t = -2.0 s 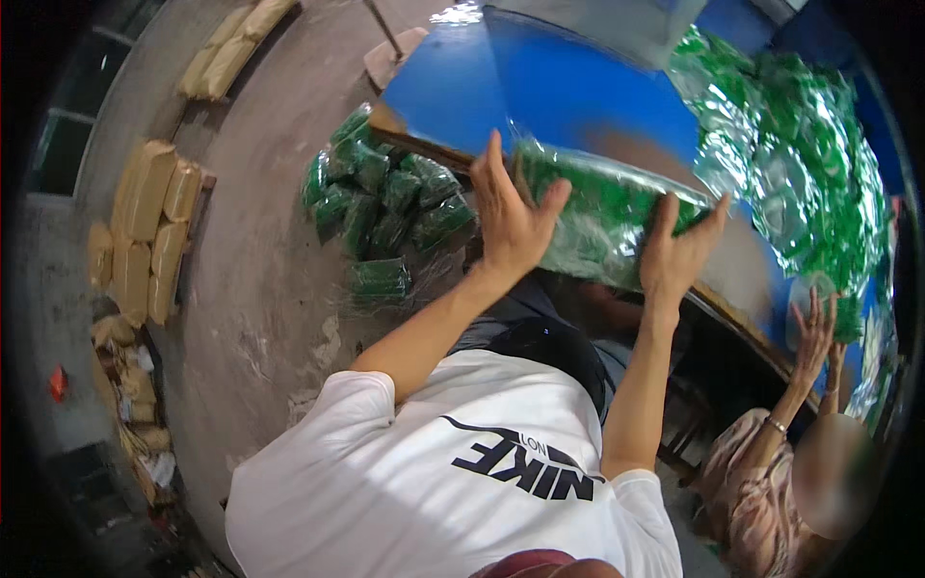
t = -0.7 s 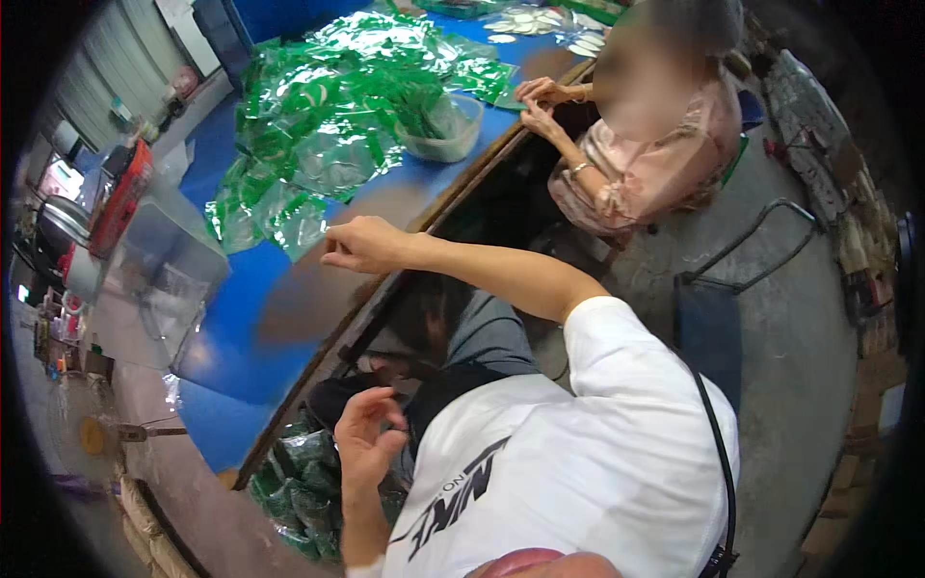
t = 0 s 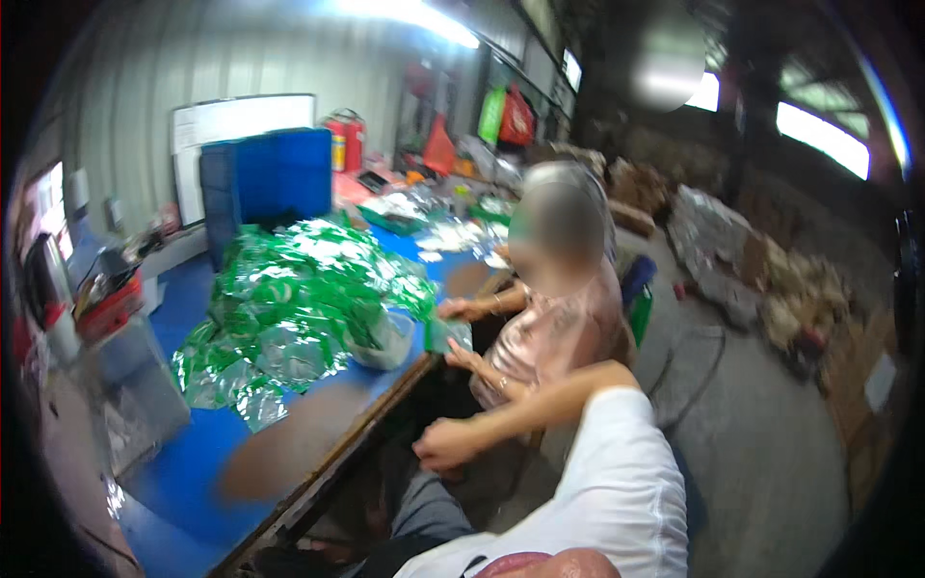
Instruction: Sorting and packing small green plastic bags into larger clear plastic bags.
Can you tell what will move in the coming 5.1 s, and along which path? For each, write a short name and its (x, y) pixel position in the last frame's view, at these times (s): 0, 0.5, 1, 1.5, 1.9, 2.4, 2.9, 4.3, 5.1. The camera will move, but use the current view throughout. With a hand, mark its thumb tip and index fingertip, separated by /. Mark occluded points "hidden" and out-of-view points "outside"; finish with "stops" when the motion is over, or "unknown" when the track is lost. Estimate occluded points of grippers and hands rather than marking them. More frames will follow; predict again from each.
stack of small green bags: (373, 331) (373, 331) (373, 331) (361, 341) (275, 355) (255, 453) (236, 454) (234, 473) (301, 492)
right hand: (423, 469)/(428, 457) (555, 549)/(563, 539) (428, 469)/(434, 448) (349, 337)/(358, 334) (285, 355)/(276, 343) (275, 473)/(249, 419) (267, 488)/(244, 427) (274, 507)/(245, 456) (272, 467)/(266, 477)

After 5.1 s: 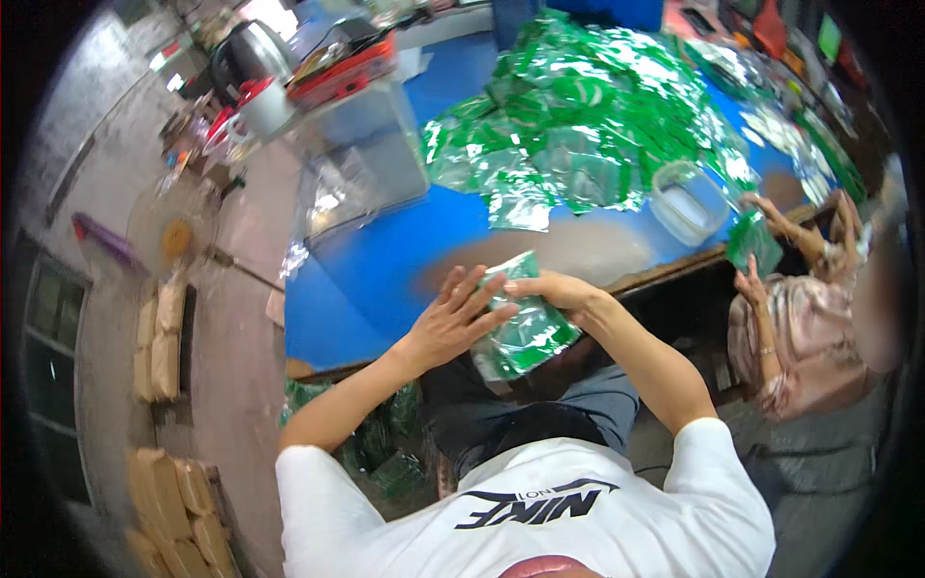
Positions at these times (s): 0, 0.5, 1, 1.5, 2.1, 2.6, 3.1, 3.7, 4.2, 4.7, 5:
stack of small green bags: (520, 321) (548, 262) (552, 252) (523, 275) (528, 294) (521, 259) (508, 295) (503, 290) (501, 323) (490, 297) (486, 286)
large clear plastic bag: (341, 189) (327, 203) (386, 272) (455, 280) (497, 293) (540, 278) (526, 320) (524, 321) (528, 328) (516, 302) (512, 296)
left hand: (481, 319)/(512, 302) (370, 202)/(358, 210) (409, 246)/(395, 256) (471, 237)/(460, 263) (506, 227)/(488, 252) (520, 275)/(497, 291) (554, 229)/(553, 211) (640, 288)/(633, 251) (436, 290)/(461, 275) (417, 292)/(455, 282) (427, 292)/(446, 285)
right hand: (506, 285)/(491, 288) (583, 229)/(566, 227) (588, 225)/(573, 225) (524, 248)/(519, 260) (520, 252)/(512, 260) (507, 239)/(502, 235) (498, 257)/(501, 227) (531, 303)/(517, 267) (502, 281)/(499, 284) (541, 246)/(500, 262) (555, 255)/(494, 262)

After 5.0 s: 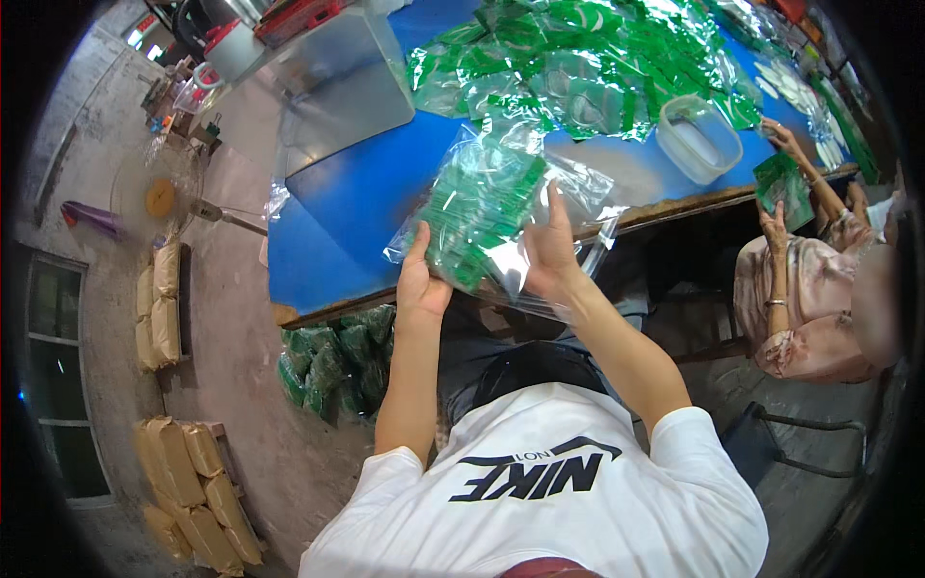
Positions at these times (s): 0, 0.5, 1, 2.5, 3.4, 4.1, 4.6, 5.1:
stack of small green bags: (478, 210) (437, 199) (444, 182) (421, 184) stops
large clear plastic bag: (506, 220) (464, 221) stops
large translucent storage box: (335, 94) (335, 94) (335, 94) (335, 94) (333, 105) (339, 115) (307, 107) (307, 107)
crumpled clear plastic scrap: (276, 201) (276, 201) (276, 201) (254, 261) (253, 155) (270, 158) (209, 248) (324, 501)
left hand: (415, 220)/(436, 212) (383, 203)/(383, 200) (451, 226)/(444, 181) (265, 275)/(248, 263) (266, 173)/(252, 159) (284, 172)/(250, 162) (231, 252)/(203, 247) (322, 494)/(313, 499)
right hand: (555, 178)/(488, 185) (484, 227)/(460, 232) (501, 133)/(498, 110) (371, 77)/(398, 80) (420, 66)/(418, 41) (427, 68)/(427, 48) (415, 76)/(436, 53) (225, 99)/(237, 129)

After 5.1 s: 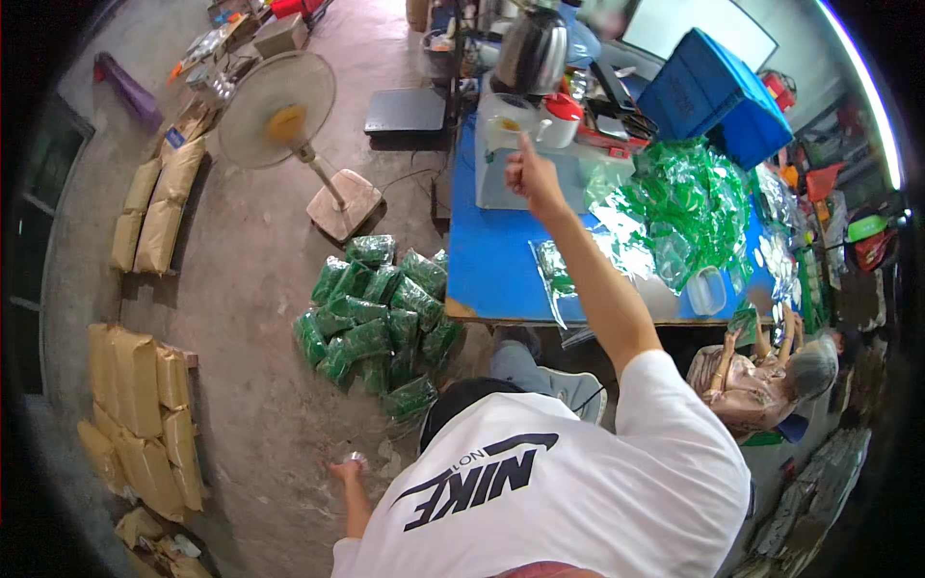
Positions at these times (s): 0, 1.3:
clear plastic cup: (510, 118) (212, 325)
left hand: (351, 454)/(331, 458) (237, 448)/(243, 448)
right hand: (522, 137)/(507, 160) (234, 323)/(244, 329)

